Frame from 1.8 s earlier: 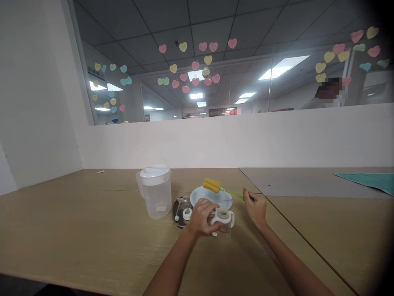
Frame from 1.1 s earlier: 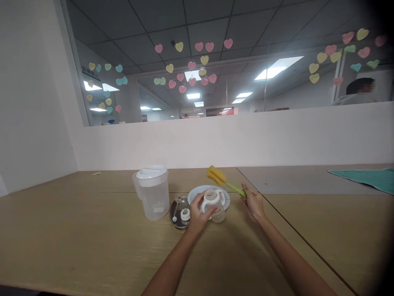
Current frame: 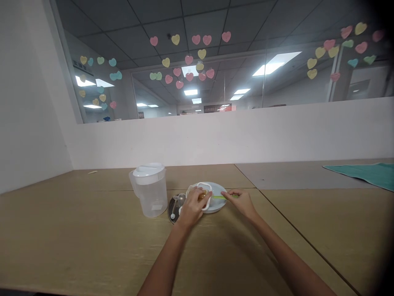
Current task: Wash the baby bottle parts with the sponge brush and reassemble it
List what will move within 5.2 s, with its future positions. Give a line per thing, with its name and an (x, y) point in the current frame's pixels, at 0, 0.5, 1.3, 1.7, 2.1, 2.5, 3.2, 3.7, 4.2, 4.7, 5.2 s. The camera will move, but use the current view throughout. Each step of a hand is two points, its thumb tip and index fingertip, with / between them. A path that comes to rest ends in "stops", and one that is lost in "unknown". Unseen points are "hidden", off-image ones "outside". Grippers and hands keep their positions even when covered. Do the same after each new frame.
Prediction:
clear baby bottle with white handles: (197, 200) (183, 191) (222, 224) (217, 219) (216, 223) stops
yellow sponge brush with green handle: (213, 197) (231, 177) (224, 205) (222, 207) (218, 200) stops
thin wire straw brush: hidden (209, 197) (209, 197) (209, 197) (209, 197) (209, 197) (197, 193) (202, 186) (201, 192) stops
clear nipple with weighted straw: (175, 202) (175, 202) (175, 202) (175, 202) (175, 200) (175, 199) (185, 190) (192, 195) (198, 198) stops
left hand: (199, 201)/(211, 192) (186, 195)/(196, 186) (227, 231)/(224, 206) (222, 225)/(218, 201) (180, 198)/(180, 197) (177, 207)/(178, 207) (187, 191)/(190, 187) (195, 196)/(198, 193) (199, 199)/(204, 196) (200, 199)/(205, 196) (200, 198)/(204, 200)
right hand: (223, 191)/(226, 198) (246, 181)/(247, 190) (230, 218)/(236, 219) (229, 218)/(234, 220) (228, 194)/(227, 197) (226, 195)/(225, 196) (205, 187)/(204, 188) (211, 163)/(212, 179) (197, 174)/(207, 192) (200, 173)/(207, 190) (197, 175)/(205, 192)

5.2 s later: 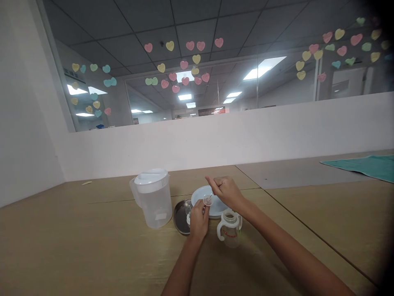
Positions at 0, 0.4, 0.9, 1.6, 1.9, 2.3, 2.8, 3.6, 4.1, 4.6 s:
thin wire straw brush: (211, 195) hidden hidden hidden hidden hidden (204, 194) (223, 175) (219, 193) (211, 207)
right hand: (206, 179)/(215, 196) (197, 192)/(208, 206) (199, 195)/(206, 207) (203, 195)/(208, 203) (201, 195)/(203, 201) (204, 197)/(205, 199) (206, 184)/(206, 188) (230, 162)/(229, 163) (230, 187)/(231, 190) (209, 202)/(207, 203)

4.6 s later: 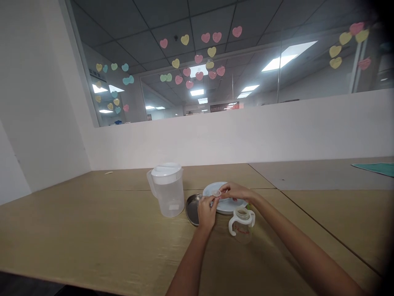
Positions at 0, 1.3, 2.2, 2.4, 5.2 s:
clear nipple with weighted straw: (217, 195) (226, 175) (234, 191) (240, 197) hidden
white screw collar ring: hidden (201, 203) (204, 195) (207, 189) (221, 196)
left hand: (218, 198)/(220, 198) (200, 205)/(204, 197) (200, 197)/(203, 190) (206, 197)/(209, 188) (217, 200)/(218, 192)
right hand: (221, 197)/(219, 197) (226, 177)/(225, 180) (237, 196)/(236, 198) (245, 207)/(238, 199) unknown

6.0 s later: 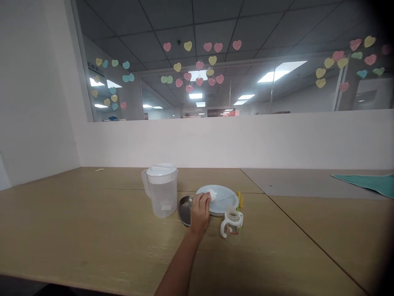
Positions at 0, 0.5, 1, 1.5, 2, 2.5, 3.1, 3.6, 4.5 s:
clear baby bottle with white handles: (233, 224) (233, 224) (233, 224) (233, 224) (233, 224) (233, 224) (230, 217) (228, 218) (227, 218)
clear nipple with weighted straw: hidden (222, 205) (228, 202) (229, 202) (227, 201) (227, 197) (241, 191) (233, 204) (229, 202)
white screw collar ring: (212, 195) (223, 205) (229, 203) (231, 202) (230, 201) (231, 198) (241, 197) (233, 207) (229, 208)
left hand: (208, 201)/(210, 195) (216, 208)/(221, 210) (224, 209)/(227, 207) (224, 208)/(228, 210) (220, 204)/(223, 206) (222, 206)/(226, 200) (232, 224)/(229, 197) (228, 223)/(225, 195) (227, 222)/(225, 196)

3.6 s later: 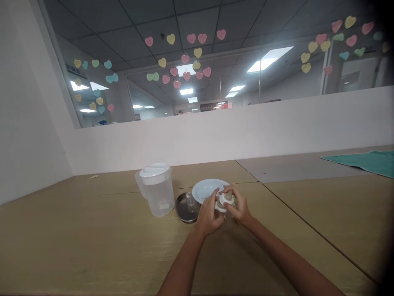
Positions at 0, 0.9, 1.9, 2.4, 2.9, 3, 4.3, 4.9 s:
left hand: (223, 216)/(219, 189) (222, 215)/(219, 189) (223, 215)/(219, 190) (226, 217)/(219, 190) (226, 215)/(218, 189) (228, 216)/(219, 188) (224, 216)/(219, 193) (190, 197)/(190, 189)
right hand: (225, 202)/(225, 193) (222, 204)/(220, 188) (228, 200)/(226, 197) (226, 193)/(225, 189) (226, 195)/(223, 192) (226, 195)/(223, 192) (221, 203)/(218, 196) (224, 198)/(220, 199)

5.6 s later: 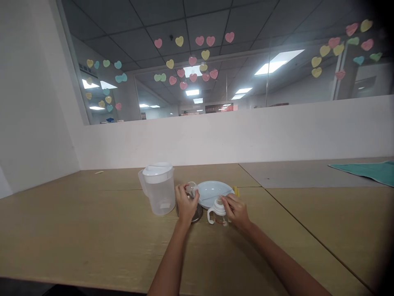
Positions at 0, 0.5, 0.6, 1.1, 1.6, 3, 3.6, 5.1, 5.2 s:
clear dome bottle cap: (191, 190) (215, 199) (215, 199) (219, 199) (220, 201) (224, 200) (235, 190) (224, 200) (223, 200)
left hand: (195, 192)/(190, 186) (217, 202)/(213, 192) (216, 202)/(212, 192) (218, 204)/(217, 191) (222, 209)/(219, 194) (226, 219)/(221, 199) (230, 219)/(221, 199) (227, 218)/(219, 193) (228, 218)/(219, 192)
right hand: (223, 201)/(220, 203) (225, 200)/(223, 201) (225, 199)/(223, 200) (233, 191)/(231, 199) (225, 200)/(223, 193) (219, 203)/(221, 190) (233, 193)/(232, 184) (216, 205)/(218, 194) (215, 207)/(218, 193)

